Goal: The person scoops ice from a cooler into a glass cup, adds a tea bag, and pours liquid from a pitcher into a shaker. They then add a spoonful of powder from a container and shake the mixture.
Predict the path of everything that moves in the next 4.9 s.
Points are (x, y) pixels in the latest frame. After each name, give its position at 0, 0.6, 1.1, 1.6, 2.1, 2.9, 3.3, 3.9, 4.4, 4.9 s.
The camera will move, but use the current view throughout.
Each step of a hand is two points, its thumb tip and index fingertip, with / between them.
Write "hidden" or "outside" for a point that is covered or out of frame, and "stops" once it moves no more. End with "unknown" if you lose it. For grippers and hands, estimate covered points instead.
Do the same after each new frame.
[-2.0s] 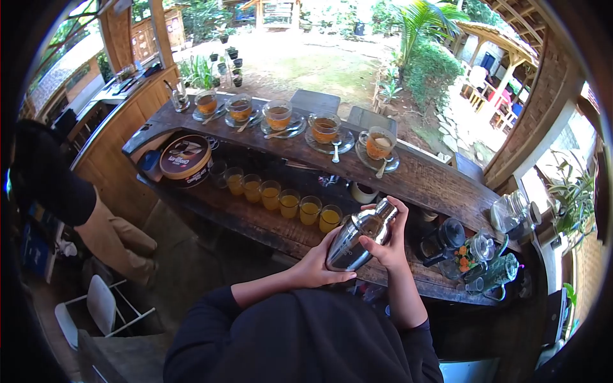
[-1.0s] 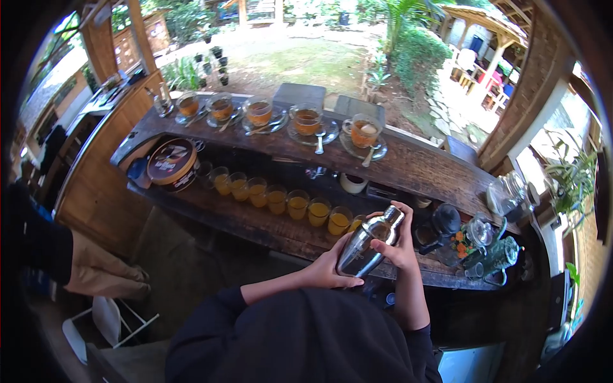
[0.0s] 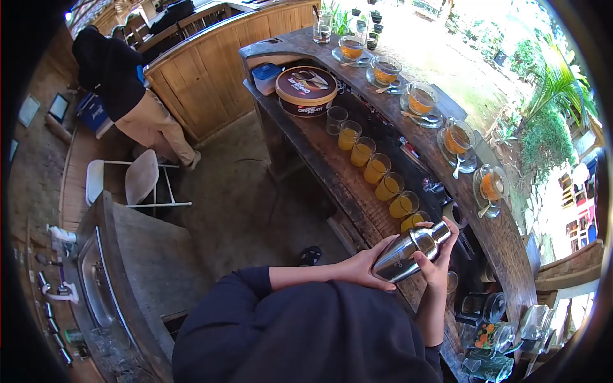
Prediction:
steel cocktail shaker cup: (397, 260) (419, 268) (430, 277) (444, 280) (461, 281) (456, 301) (440, 263) (421, 255) (374, 239) (257, 134)
steel cocktail shaker lid: (430, 238) (462, 254) (487, 269) (501, 277) (504, 280) (503, 311) (474, 334) (452, 316) (447, 315) (397, 291)
left hand: (392, 289)/(397, 237) (406, 295)/(417, 239) (406, 304)/(435, 247) (412, 303)/(444, 249) unknown
right hand: (416, 255)/(444, 218) (431, 264)/(468, 233) (446, 278)/(488, 241) (445, 288)/(501, 256) (449, 293)/(503, 260) (451, 319)/(506, 304) (457, 327)/(482, 335) (436, 307)/(462, 315) (437, 316)/(456, 324) (344, 204)/(375, 202)

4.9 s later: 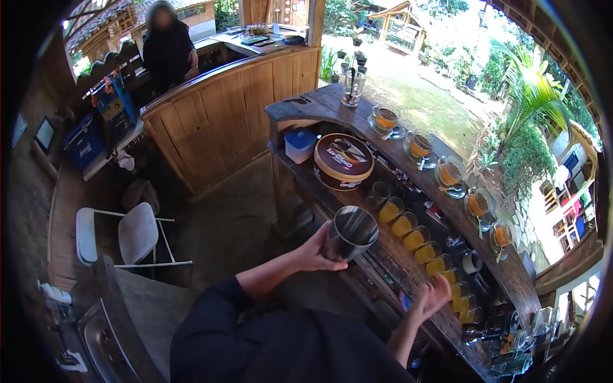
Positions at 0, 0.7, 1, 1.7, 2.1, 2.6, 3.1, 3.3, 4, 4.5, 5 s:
steel cocktail shaker cup: (349, 235) (387, 213) stops
left hand: (345, 266)/(344, 219) (360, 206)/(369, 186) (310, 136)/(305, 121) (301, 135)/(298, 118) (288, 124)/(292, 116) (289, 124)/(292, 117) (287, 123)/(291, 118) (285, 123)/(290, 118) stops
right hand: (424, 285)/(444, 279) (370, 220)/(400, 206) (369, 216)/(401, 206) (360, 170)/(378, 167) (309, 137)/(317, 134) (304, 136)/(309, 135) (312, 136)/(316, 136) (303, 129)/(306, 129) (309, 137)/(308, 138) (315, 140)/(314, 141) (330, 144)/(329, 143)

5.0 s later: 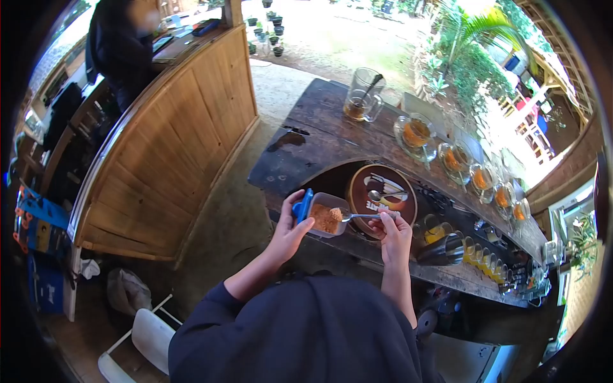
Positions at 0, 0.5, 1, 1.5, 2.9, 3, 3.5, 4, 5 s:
steel cocktail shaker cup: (442, 251) (442, 251) (442, 251) (442, 251) (442, 251) (442, 251) (447, 276) (460, 358) (511, 306)
small metal spoon: (359, 215) (453, 247) (467, 261) (398, 225) hidden hidden hidden hidden hidden
left hand: (313, 219)/(303, 191) (332, 230)/(318, 190) (341, 226)/(332, 185) (333, 237)/(346, 191) (319, 242)/(347, 204) (326, 241)/(351, 205) (347, 290)/(361, 275) (441, 341)/(448, 331) (516, 304)/(522, 288)
right hand: (386, 213)/(380, 210) (474, 257)/(472, 253) (478, 275)/(478, 271) (418, 222)/(415, 215) (450, 256)/(472, 248) (439, 254)/(466, 247) (441, 280)/(475, 277) (457, 365)/(483, 363) (515, 310)/(532, 301)

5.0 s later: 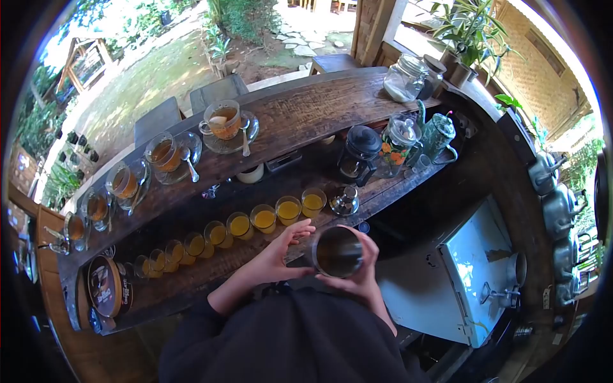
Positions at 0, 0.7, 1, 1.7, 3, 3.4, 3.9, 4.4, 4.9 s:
steel cocktail shaker cup: (336, 253) (263, 286) (255, 306) (222, 348) (251, 327) (286, 286) (324, 255) (350, 218) (349, 207)
steel cocktail shaker lid: (345, 202) (345, 202) (345, 202) (345, 202) (356, 193) (349, 232) (384, 216) (388, 193) (381, 190)
left hand: (310, 268)/(311, 226) (300, 293)/(266, 268) (291, 313)/(253, 292) (252, 364)/(215, 345) (284, 351)/(237, 328) (313, 326)/(266, 287) (340, 288)/(318, 247) (366, 239)/(346, 208) (366, 222)/(339, 196)
right hand: (319, 278)/(358, 230) (306, 285)/(272, 236) (282, 289)/(253, 257) (215, 282)/(211, 260) (341, 221)/(371, 182) (340, 281)/(367, 204) (412, 246)/(382, 184) (382, 209)/(397, 180) (401, 192)/(417, 176)

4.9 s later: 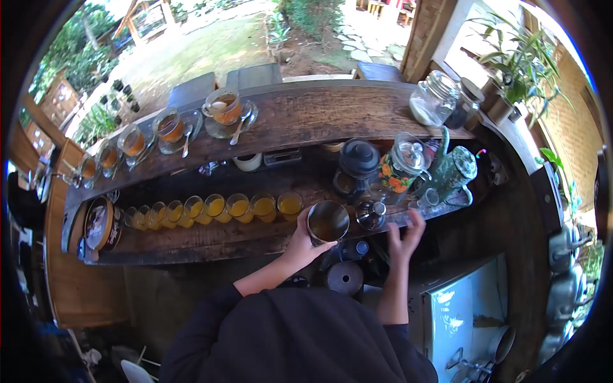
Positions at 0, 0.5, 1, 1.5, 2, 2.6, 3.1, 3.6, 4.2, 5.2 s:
steel cocktail shaker cup: (328, 222) (328, 222) (320, 244) (249, 262) (195, 298) (159, 346) (165, 342) (173, 324) (175, 329) (177, 330)
lidded glass pitcher with orange flowers: (403, 165) (403, 165) (401, 163) (426, 142) (212, 185) (116, 296) (122, 297) (119, 292) (117, 302) (109, 314)
left hand: (335, 244)/(313, 207) (333, 243)/(311, 209) (325, 268)/(311, 226) (271, 286)/(252, 249) (221, 317)/(200, 284) (187, 354)/(155, 327) (191, 350)/(166, 327) (192, 341)/(151, 311) (193, 346)/(152, 314) (196, 348)/(153, 315)
right hand: (390, 224)/(413, 211) (419, 184)/(415, 177) (430, 159)/(423, 149) (477, 128)/(463, 110) (232, 126)/(202, 95) (82, 273)/(76, 228) (99, 301)/(77, 251) (102, 297)/(69, 256) (114, 321)/(71, 281) (119, 340)/(71, 305)

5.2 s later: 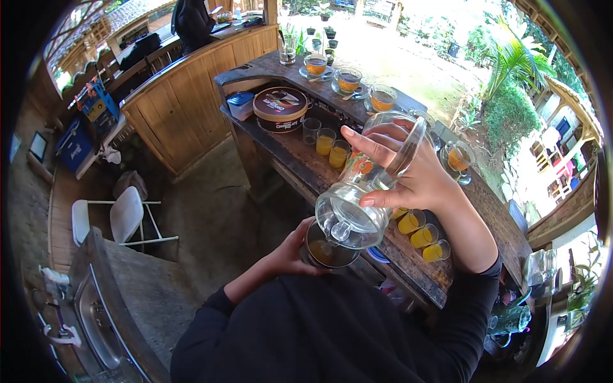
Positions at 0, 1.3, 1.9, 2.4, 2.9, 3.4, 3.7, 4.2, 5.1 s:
steel cocktail shaker cup: (330, 249) (331, 248) (362, 258) (388, 265) (441, 276) (453, 274) (455, 276) (444, 265) (413, 247)
lidded glass pitcher with orange flowers: (369, 186) (374, 182) (402, 194) (452, 235) (525, 305) (517, 292) (505, 288) stops
right hand: (362, 212)/(348, 131) (364, 207)/(360, 122) (392, 215)/(406, 134) (476, 227)/(495, 187) (555, 323)/(558, 311) (540, 306)/(540, 304) (529, 301)/(526, 290) (517, 305)/(515, 299) (489, 301)/(495, 306)

